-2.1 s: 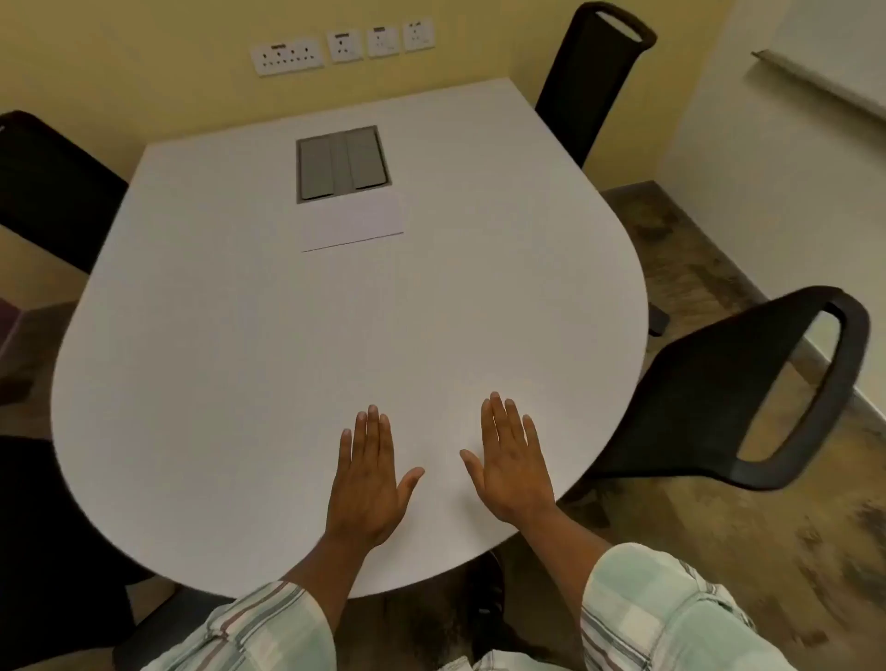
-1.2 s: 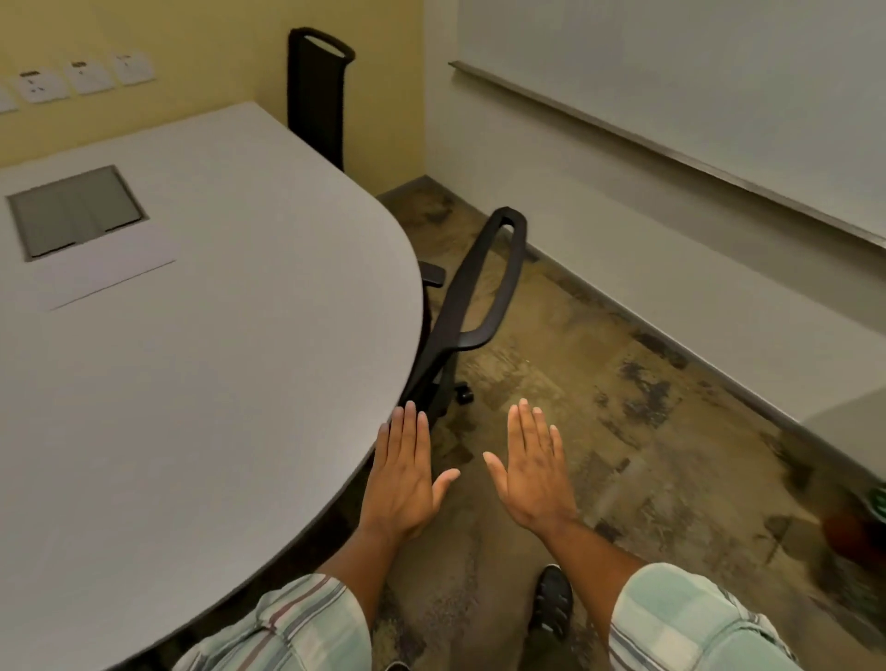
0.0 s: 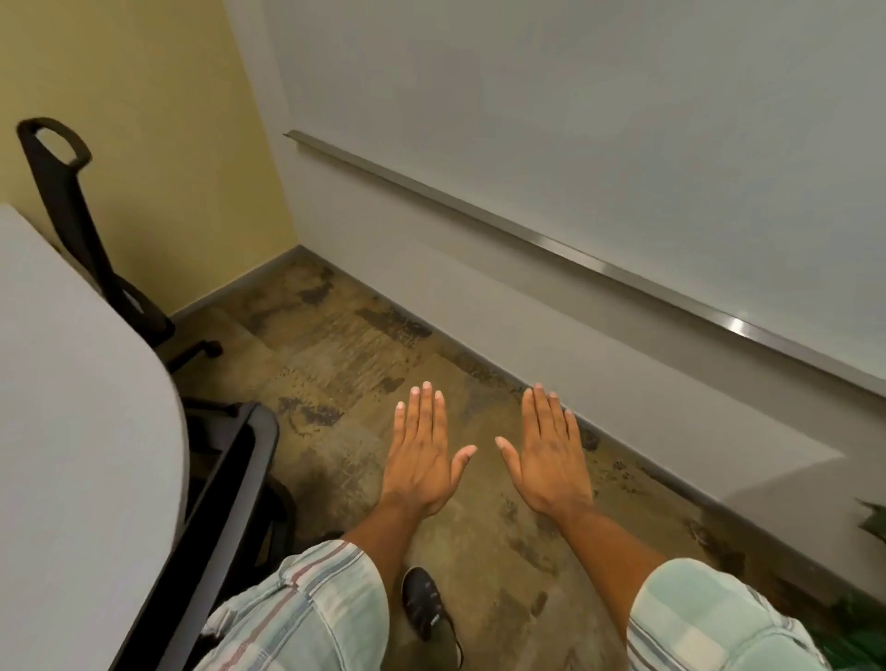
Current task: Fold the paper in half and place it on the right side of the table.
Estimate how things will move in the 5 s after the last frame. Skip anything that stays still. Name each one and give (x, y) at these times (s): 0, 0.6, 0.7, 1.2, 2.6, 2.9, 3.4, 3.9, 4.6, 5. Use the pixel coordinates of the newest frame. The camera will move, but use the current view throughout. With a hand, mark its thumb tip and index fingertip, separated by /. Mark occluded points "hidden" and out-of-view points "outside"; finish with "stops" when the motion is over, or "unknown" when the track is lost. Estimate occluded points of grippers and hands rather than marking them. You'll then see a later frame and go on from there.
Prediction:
left hand: (468, 438)/(432, 390) (362, 288)/(327, 267) (341, 276)/(305, 258) (254, 243)/(214, 241) outside outside outside outside outside outside
right hand: (501, 429)/(529, 388) (382, 272)/(402, 246) (361, 259)/(378, 235) (269, 225)/(272, 205) outside outside outside outside outside outside

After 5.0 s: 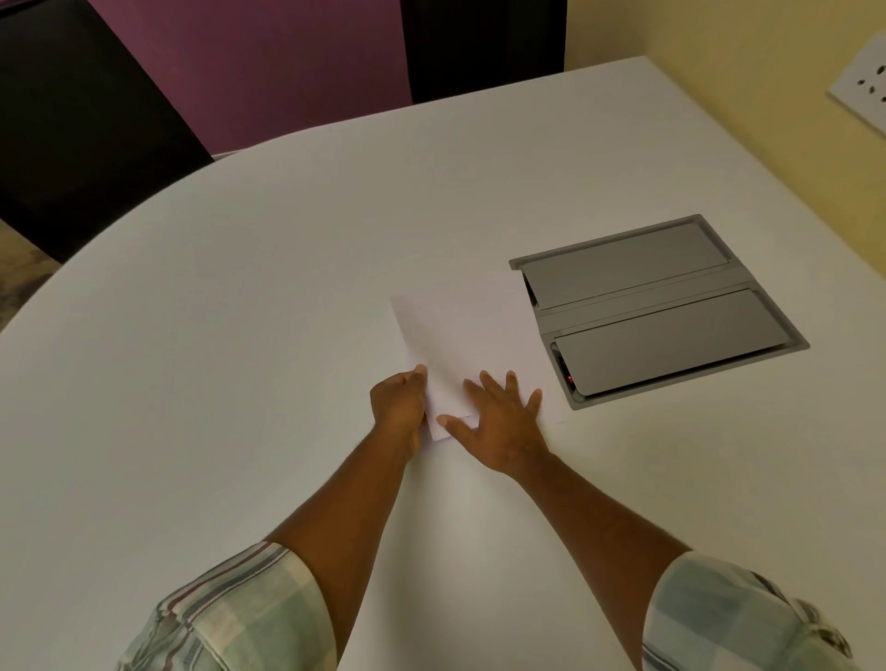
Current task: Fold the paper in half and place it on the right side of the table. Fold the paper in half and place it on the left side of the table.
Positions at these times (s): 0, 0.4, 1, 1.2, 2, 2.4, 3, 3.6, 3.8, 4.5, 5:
white paper sheet: (473, 351) (485, 348) (507, 350) (507, 358) (620, 442) (748, 556) (823, 646) (831, 662) (831, 627) stops
left hand: (421, 369)/(424, 376) (419, 347)/(423, 363) (458, 382)/(449, 370) (466, 394)/(463, 378) (558, 475)/(560, 475) (688, 566)/(672, 575) (755, 660)/(731, 660) outside/(747, 598) outside/(755, 596) outside/(749, 597) (518, 559)/(493, 497)
right hand: (445, 415)/(468, 381) (467, 399)/(476, 383) (489, 418)/(497, 393) (498, 422)/(506, 397) (710, 456)/(704, 455) (874, 586)/(875, 588) outside outside outside outside (594, 578)/(625, 518)

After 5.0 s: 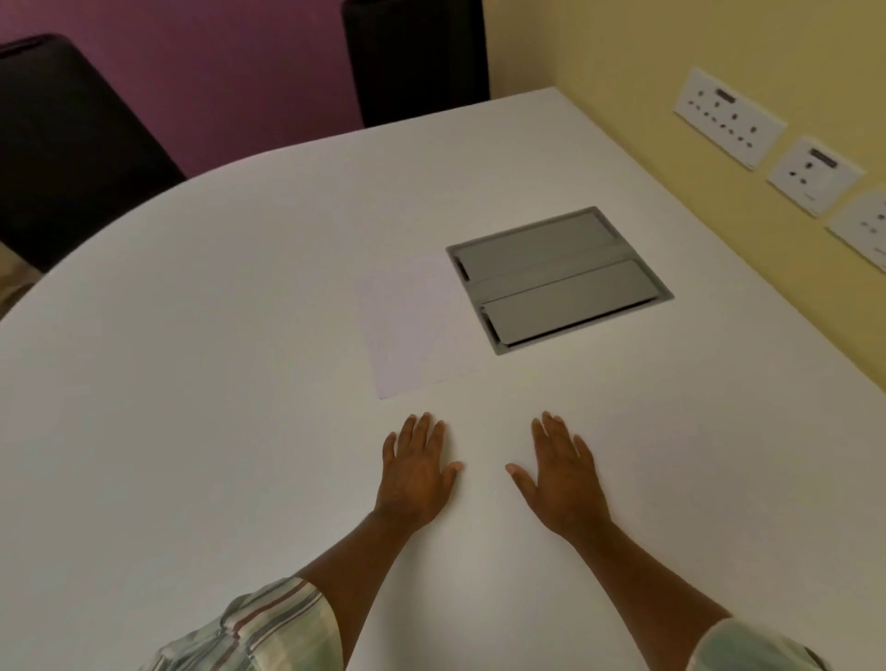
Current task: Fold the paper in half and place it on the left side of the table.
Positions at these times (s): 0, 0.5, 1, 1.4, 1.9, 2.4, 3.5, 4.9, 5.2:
white paper sheet: (415, 325) (415, 325) (436, 328) (429, 325) (412, 336) (401, 365) (172, 558) (126, 565) (126, 565)
left hand: (450, 456)/(432, 417) (375, 413)/(348, 371) (371, 406)/(350, 371) (359, 377)/(350, 362) (360, 329)/(367, 342) (344, 370)/(351, 363) (54, 569)/(74, 566) (124, 664)/(57, 611) (126, 662)/(58, 606)
right hand: (505, 460)/(531, 421) (375, 403)/(384, 360) (389, 388)/(391, 384) (385, 372)/(395, 377) (381, 411)/(382, 385) (422, 348)/(450, 324) (200, 606)/(204, 609) (200, 610)/(210, 548) (208, 611)/(216, 548)

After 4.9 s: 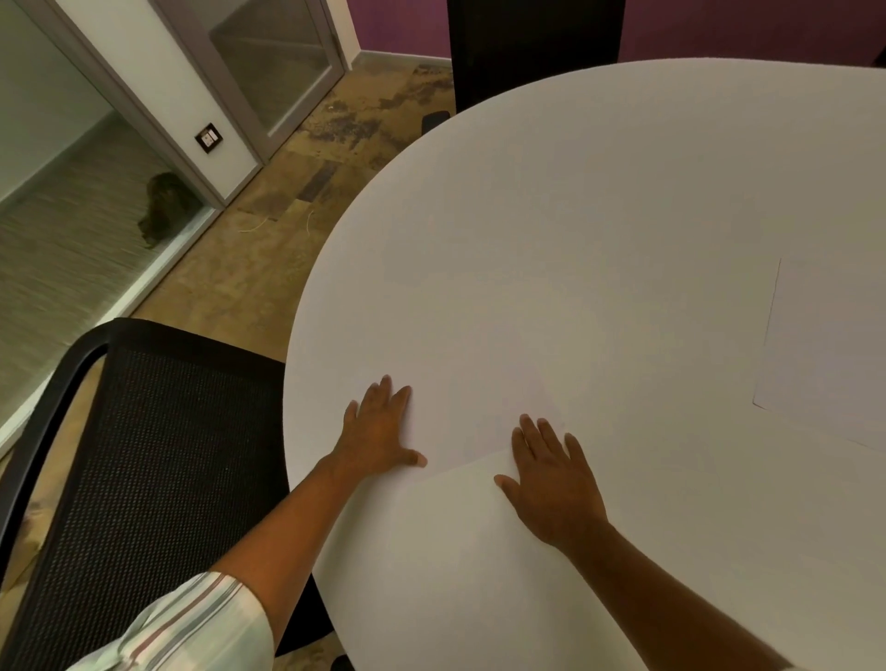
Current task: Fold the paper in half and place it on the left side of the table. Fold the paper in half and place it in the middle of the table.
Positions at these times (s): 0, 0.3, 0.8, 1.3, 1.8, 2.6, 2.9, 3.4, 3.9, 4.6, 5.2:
left hand: (427, 458)/(401, 382) (428, 458)/(402, 380) (428, 458)/(404, 380) (448, 454)/(405, 403) (439, 637)/(393, 545) outside outside outside (19, 141)/(8, 114) (184, 19)/outside outside
right hand: (501, 469)/(521, 424) (505, 475)/(526, 427) (507, 478)/(525, 428) (534, 485)/(564, 432) (506, 636)/(559, 553) outside outside outside (40, 123)/(79, 89) (198, 17)/outside outside

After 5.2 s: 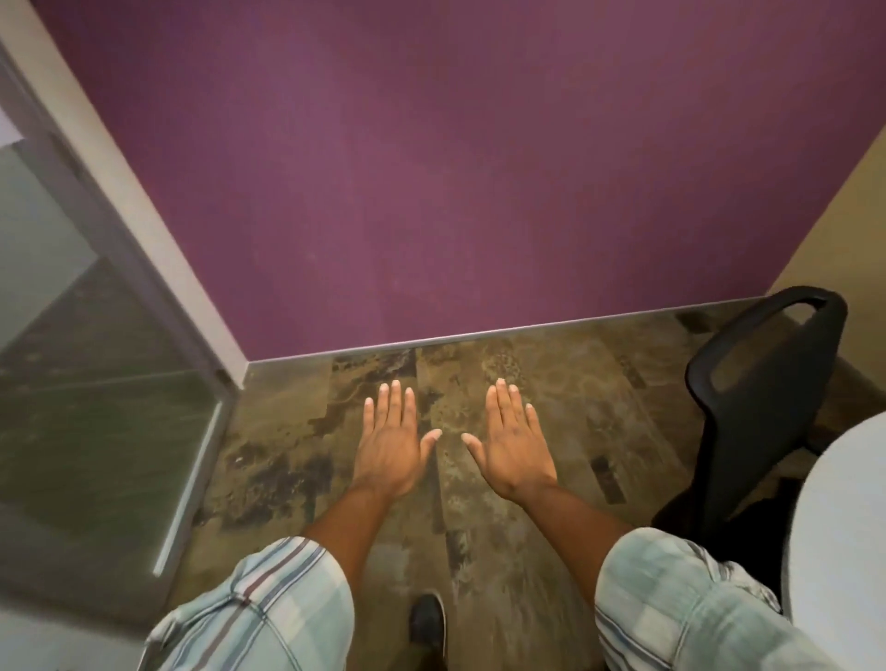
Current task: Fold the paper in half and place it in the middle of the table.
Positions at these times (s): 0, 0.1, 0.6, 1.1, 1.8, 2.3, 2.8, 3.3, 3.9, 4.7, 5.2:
left hand: (435, 426)/(404, 389) (447, 387)/(420, 354) (506, 267)/(494, 246) (610, 226)/(602, 211) (809, 229)/(818, 215) outside outside outside outside outside outside
right hand: (468, 432)/(497, 388) (476, 391)/(506, 355) (534, 273)/(566, 257) (639, 234)/(671, 228) (832, 231)/(879, 240) outside outside outside outside outside outside

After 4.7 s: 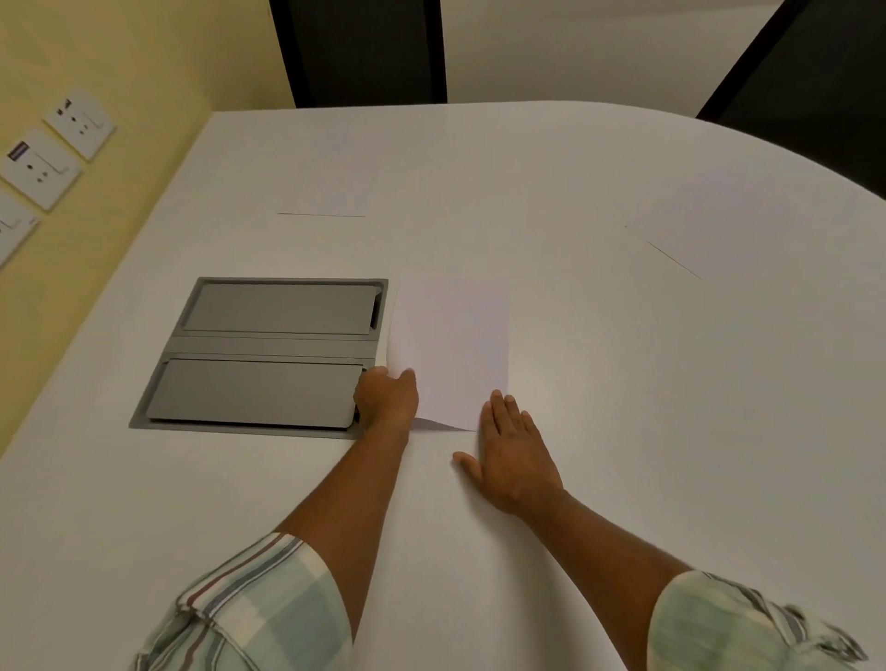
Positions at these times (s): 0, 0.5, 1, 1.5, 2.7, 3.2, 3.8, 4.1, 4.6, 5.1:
white paper sheet: (448, 351) (449, 352) (450, 352) (467, 361) (468, 354) (468, 369) (513, 435) (587, 493) (790, 639) (851, 651)
left hand: (405, 373)/(384, 373) (416, 369)/(398, 376) (396, 366)/(395, 368) (419, 362)/(401, 375) (382, 366)/(385, 371) (407, 351)/(413, 361) (451, 415)/(450, 380) (515, 477)/(521, 466) (721, 668)/outside outside
right hand: (459, 448)/(491, 399) (457, 450)/(491, 399) (456, 449)/(491, 400) (424, 420)/(431, 411) (463, 419)/(456, 405) (469, 451)/(463, 419) (606, 443)/(619, 426) (700, 530)/(696, 526) outside outside

